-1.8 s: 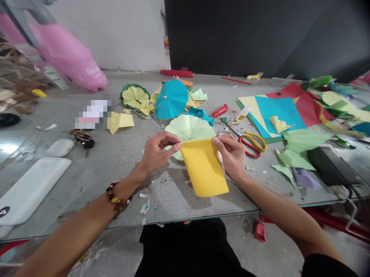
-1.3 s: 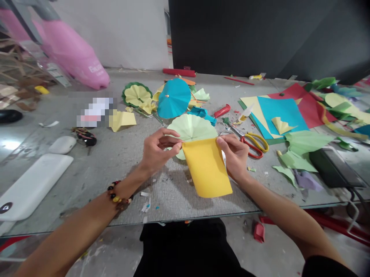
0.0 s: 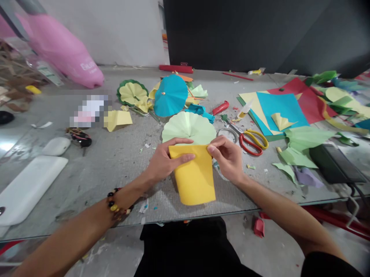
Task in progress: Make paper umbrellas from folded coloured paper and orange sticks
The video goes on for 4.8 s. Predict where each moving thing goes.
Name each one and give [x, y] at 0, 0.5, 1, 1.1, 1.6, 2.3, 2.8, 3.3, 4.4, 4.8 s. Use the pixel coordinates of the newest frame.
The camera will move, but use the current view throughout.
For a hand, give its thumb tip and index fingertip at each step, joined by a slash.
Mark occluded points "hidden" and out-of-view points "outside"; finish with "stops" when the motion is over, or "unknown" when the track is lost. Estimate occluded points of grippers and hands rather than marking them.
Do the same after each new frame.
yellow paper sheet: [194, 175] [185, 163] [191, 147] [191, 146] [192, 147] [194, 148] [185, 159] [183, 160] [198, 160] [199, 160]
left hand: [195, 157]/[191, 143] [176, 135]/[178, 139] [184, 140]/[182, 145] [180, 137]/[180, 140] [178, 136]/[178, 139] [177, 140]/[174, 147] [174, 138]/[173, 143] [171, 140]/[174, 138] [183, 143]/[175, 157] [181, 141]/[182, 142]
right hand: [209, 147]/[209, 150] [209, 144]/[211, 148] [218, 138]/[220, 143] [218, 137]/[221, 142] [220, 137]/[222, 142] [223, 135]/[224, 141] [209, 145]/[210, 148] [205, 146]/[206, 146] [208, 143]/[207, 147] [209, 143]/[207, 146]

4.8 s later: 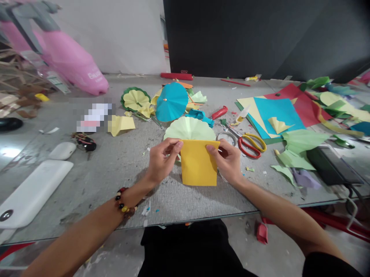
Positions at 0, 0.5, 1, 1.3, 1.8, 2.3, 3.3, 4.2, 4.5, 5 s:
yellow paper sheet: [199, 162] [202, 163] [204, 166] [198, 168] [196, 169] [195, 168] [195, 167] [201, 164] [202, 162] [202, 150]
left hand: [182, 145]/[183, 145] [181, 144]/[183, 153] [188, 148]/[188, 150] [187, 146]/[190, 149] [185, 144]/[190, 147] [184, 144]/[191, 144] [188, 147]/[191, 146] [182, 142]/[185, 142] [183, 144]/[183, 139] [188, 148]/[189, 153]
right hand: [209, 146]/[207, 149] [210, 145]/[210, 147] [207, 148]/[209, 149] [207, 160]/[201, 158] [205, 164]/[197, 165] [199, 169]/[193, 169] [197, 168]/[192, 168] [207, 150]/[206, 154] [208, 142]/[204, 143] [213, 138]/[212, 139]

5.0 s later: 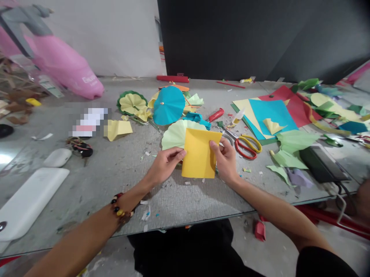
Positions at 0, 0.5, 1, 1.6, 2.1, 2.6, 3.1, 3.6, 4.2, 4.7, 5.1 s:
yellow paper sheet: [200, 154] [190, 156] [194, 161] [194, 163] [196, 164] [193, 166] [194, 171] [194, 171] [194, 171] [191, 170] [190, 168]
left hand: [186, 152]/[187, 156] [178, 149]/[177, 153] [194, 170]/[187, 143] [194, 164]/[191, 162] [192, 167]/[192, 165] [192, 161]/[189, 165] [185, 154]/[184, 165] [185, 155]/[191, 161] [186, 153]/[192, 150] [180, 148]/[185, 149] [180, 147]/[185, 146]
right hand: [211, 142]/[210, 142] [204, 149]/[204, 148] [200, 149]/[199, 151] [200, 156]/[203, 157] [203, 156]/[204, 155] [202, 156]/[197, 149] [208, 164]/[197, 161] [201, 174]/[188, 166] [201, 172]/[185, 167] [197, 174]/[184, 171] [195, 173]/[187, 174]

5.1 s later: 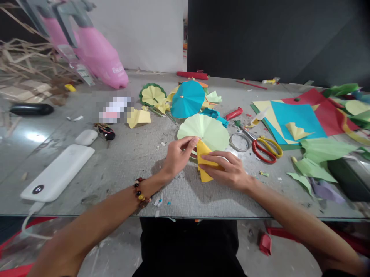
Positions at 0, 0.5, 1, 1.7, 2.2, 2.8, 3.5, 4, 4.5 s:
yellow paper sheet: [205, 162] [208, 161] [209, 163] [213, 158] [214, 158] [213, 157] [213, 158] [209, 152] [210, 152]
left hand: [198, 138]/[202, 139] [198, 138]/[201, 138] [199, 140]/[203, 140] [209, 153]/[212, 151] [210, 156]/[214, 154] [209, 156]/[213, 152] [206, 153]/[209, 147] [202, 147]/[203, 141] [201, 145]/[202, 138]
right hand: [209, 168]/[201, 167] [210, 161]/[205, 154] [211, 160]/[202, 152] [213, 155]/[208, 149] [214, 153]/[210, 149] [214, 153]/[209, 147] [218, 149]/[215, 136] [216, 148]/[212, 151] [217, 147]/[230, 161]

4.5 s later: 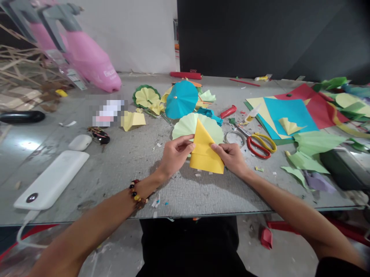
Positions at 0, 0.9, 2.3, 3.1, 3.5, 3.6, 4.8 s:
yellow paper sheet: [205, 151] [200, 150] [211, 167] [203, 166] [199, 158] [197, 155] [202, 156]
left hand: [195, 144]/[196, 137] [193, 141]/[196, 134] [206, 157]/[211, 148] [201, 150]/[201, 152] [193, 142]/[194, 144] [190, 139]/[190, 141] [197, 144]/[199, 144]
right hand: [211, 145]/[225, 158] [207, 154]/[212, 160] [217, 143]/[215, 150] [205, 155]/[215, 163] [205, 155]/[210, 161] [206, 154]/[206, 156] [212, 148]/[206, 146]

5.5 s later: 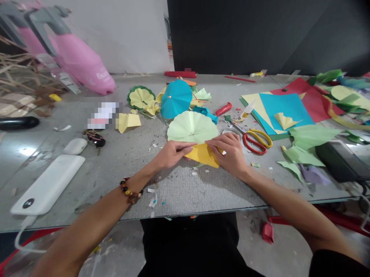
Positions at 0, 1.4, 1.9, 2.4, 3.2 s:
yellow paper sheet: [202, 153] [205, 150] [202, 149] [204, 144] [205, 149]
left hand: [195, 150]/[199, 145] [197, 155]/[195, 151] [195, 153]/[198, 148] [198, 155]/[196, 152] [197, 156]/[200, 155]
right hand: [212, 144]/[205, 144] [208, 150]/[206, 149] [208, 150]/[203, 147] [206, 151]/[205, 151] [204, 153]/[207, 153]

